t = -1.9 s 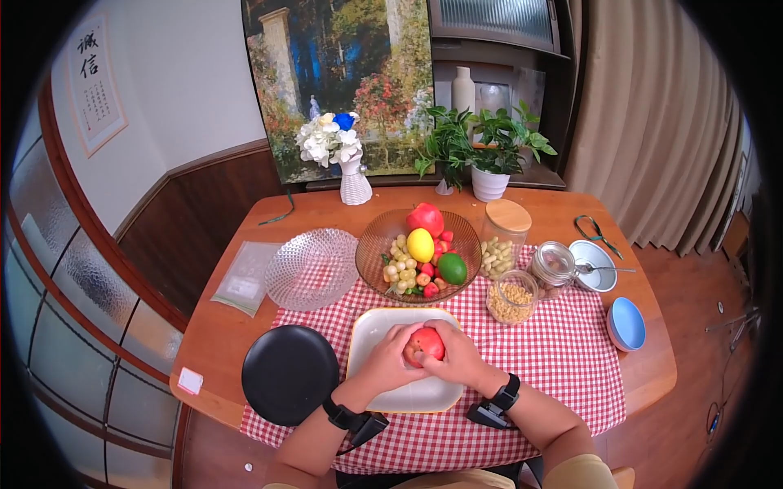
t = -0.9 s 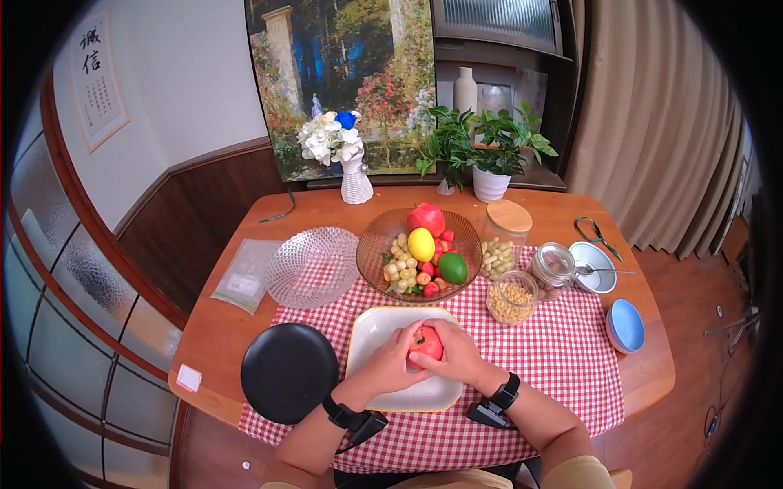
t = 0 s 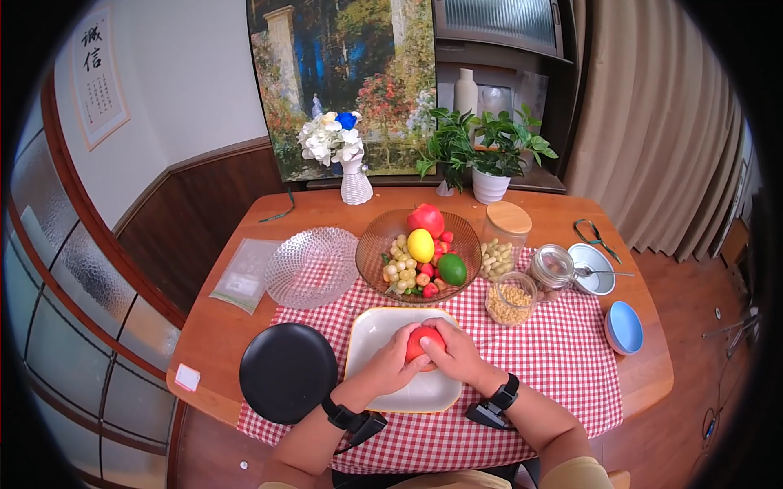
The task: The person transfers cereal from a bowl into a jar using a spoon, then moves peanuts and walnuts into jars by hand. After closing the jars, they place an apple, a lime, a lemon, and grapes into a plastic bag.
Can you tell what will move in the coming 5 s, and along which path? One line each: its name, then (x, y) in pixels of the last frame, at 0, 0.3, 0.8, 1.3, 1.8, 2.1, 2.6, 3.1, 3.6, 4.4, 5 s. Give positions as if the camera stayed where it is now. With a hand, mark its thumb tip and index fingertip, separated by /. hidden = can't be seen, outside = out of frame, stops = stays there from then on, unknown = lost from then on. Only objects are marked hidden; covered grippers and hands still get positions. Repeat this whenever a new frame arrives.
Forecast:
red apple: (423, 344) (422, 347) (423, 347) (421, 351) (423, 348) (421, 347) (420, 350) (415, 345) (418, 353) (418, 354) (403, 351)
left hand: (433, 369)/(417, 326) (435, 372)/(416, 323) (435, 375)/(414, 323) (437, 371)/(418, 328) (427, 354)/(419, 328) (428, 355)/(415, 326) (416, 340)/(415, 327) (413, 336)/(415, 332) (411, 336)/(419, 335) (415, 337)/(421, 335) (428, 359)/(407, 331)
right hand: (427, 338)/(426, 325) (431, 334)/(427, 326) (427, 342)/(425, 329) (426, 339)/(424, 330) (426, 340)/(426, 327) (428, 338)/(426, 326) (423, 350)/(426, 326) (416, 354)/(426, 323) (417, 351)/(424, 325) (417, 354)/(422, 330) (431, 331)/(426, 333)

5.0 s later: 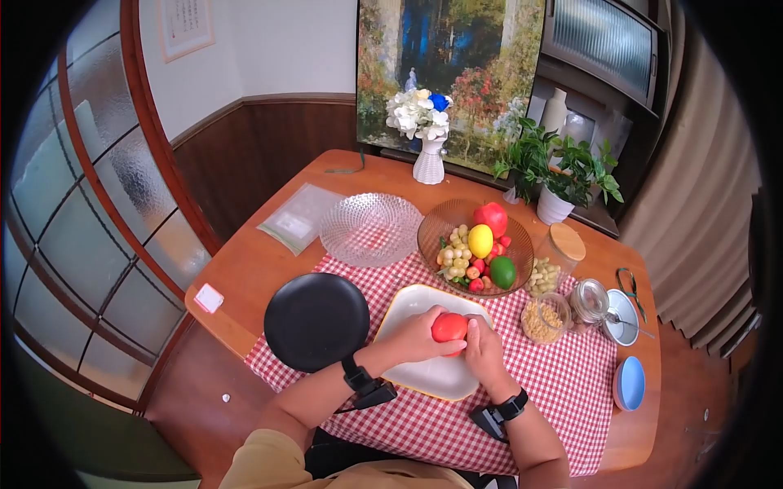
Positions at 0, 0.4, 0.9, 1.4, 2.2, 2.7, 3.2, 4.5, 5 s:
red apple: (449, 330) (395, 254) (396, 223) stops
green lime: (503, 271) (503, 271) (503, 271) (505, 278) (454, 337) (447, 347) (446, 333) stops
left hand: (459, 347)/(447, 316) (401, 274)/(377, 235) (430, 254)/(418, 219) (490, 283)/(514, 267) (450, 356)/(450, 320) (453, 369)/(447, 332) (456, 353)/(442, 317) stops
right hand: (472, 322)/(464, 322) (456, 333)/(456, 337) (452, 338)/(456, 342) (453, 340)/(453, 341) (451, 333)/(460, 331) (447, 331)/(455, 335) (452, 315)/(449, 322) (447, 316)/(447, 322) (454, 312)/(449, 319)

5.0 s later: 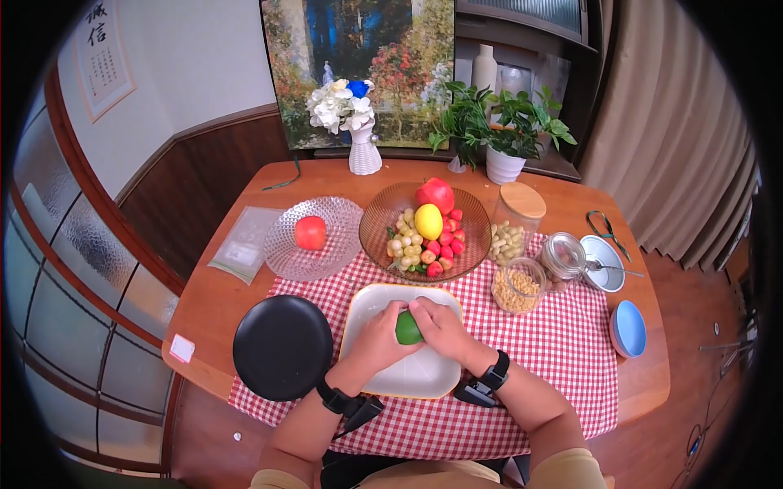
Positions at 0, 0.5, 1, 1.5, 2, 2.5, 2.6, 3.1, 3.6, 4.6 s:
green lime: (410, 328) (413, 328) (378, 310) (324, 251) (306, 250) stops
yellow lemon: (428, 221) (428, 221) (428, 221) (428, 221) (434, 221) (436, 226) (437, 227) (404, 306) (409, 321) (409, 316)
left hand: (426, 342)/(406, 309) (427, 343)/(410, 308) (390, 324)/(364, 300) (340, 261)/(317, 238) (441, 248)/(440, 212) (439, 246)/(433, 206) (440, 247)/(436, 208) (413, 323)/(401, 279) (422, 341)/(404, 311) (420, 338)/(404, 306)

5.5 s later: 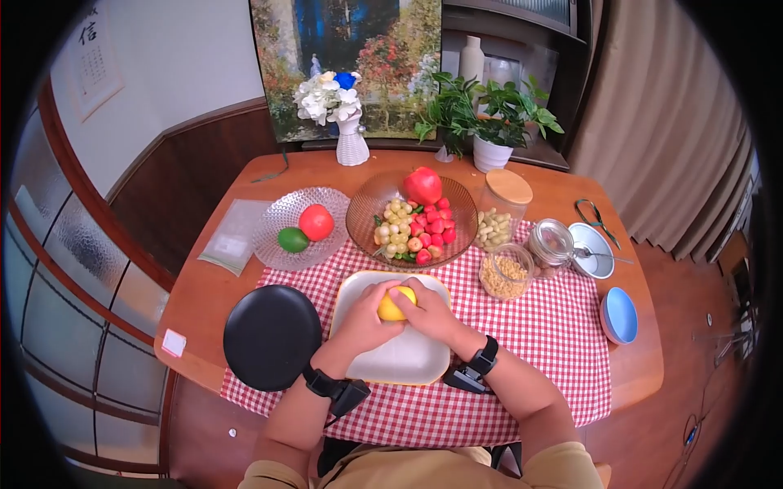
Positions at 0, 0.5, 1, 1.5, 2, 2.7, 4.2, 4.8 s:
yellow lemon: (395, 304) (392, 305) (392, 299) (394, 310) (395, 301) (397, 313) hidden (308, 238)
left hand: (404, 323)/(398, 286) (404, 321)/(396, 288) (401, 317)/(387, 284) (412, 330)/(389, 303) (404, 322)/(387, 286) (413, 331)/(390, 298) (389, 218)/(375, 187) (413, 207)/(426, 174)
right hand: (391, 296)/(399, 295) (397, 290)/(398, 297) (383, 310)/(397, 291) (391, 296)/(399, 299) (394, 292)/(399, 290) (395, 295)/(395, 300) (390, 307)/(395, 315) (388, 311)/(393, 315)

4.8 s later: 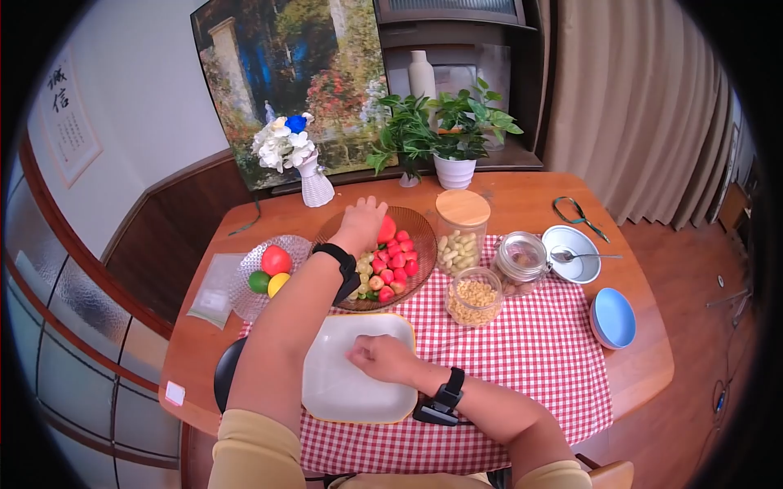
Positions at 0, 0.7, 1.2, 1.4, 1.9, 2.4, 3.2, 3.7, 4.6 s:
large red pomegranate: (382, 227) (354, 369) (351, 348) stops
left hand: (371, 244)/(380, 208) (358, 390)/(339, 347) (370, 365)/(341, 325) (369, 372)/(345, 332) (370, 370)/(340, 327) (368, 369)/(338, 325) (369, 372)/(342, 328) (368, 374)/(342, 329) (368, 372)/(348, 327)
right hand: (349, 355)/(358, 356) (365, 323)/(358, 342) (354, 333)/(356, 331) (347, 343)/(351, 340) (350, 334)/(353, 335) (357, 327)/(355, 335) (355, 329)/(356, 334) (355, 329)/(357, 334) (346, 341)/(353, 334)

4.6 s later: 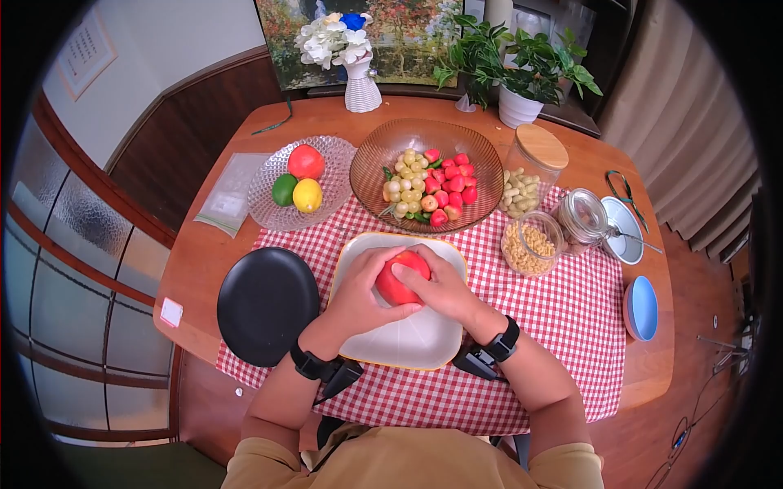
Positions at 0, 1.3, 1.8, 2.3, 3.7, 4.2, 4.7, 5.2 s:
large red pomegranate: (403, 278) (390, 279) (327, 165) (329, 168) (330, 176) stops
bunch of green grapes: (406, 183) (406, 183) (406, 183) (406, 183) (387, 178) (414, 294) (397, 298) (401, 296)
left hand: (415, 308)/(401, 251) (404, 312)/(381, 245) (335, 192)/(317, 140) (332, 192)/(318, 153) (351, 142)/(358, 156) (380, 242)/(399, 245) (369, 242)/(381, 248) (365, 239)/(368, 242)
right hand: (397, 268)/(400, 260) (418, 247)/(406, 263) (409, 256)/(405, 273) (407, 260)/(400, 273) (408, 257)/(403, 277) (436, 247)/(380, 283) (391, 277)/(383, 285) (402, 292)/(425, 277)

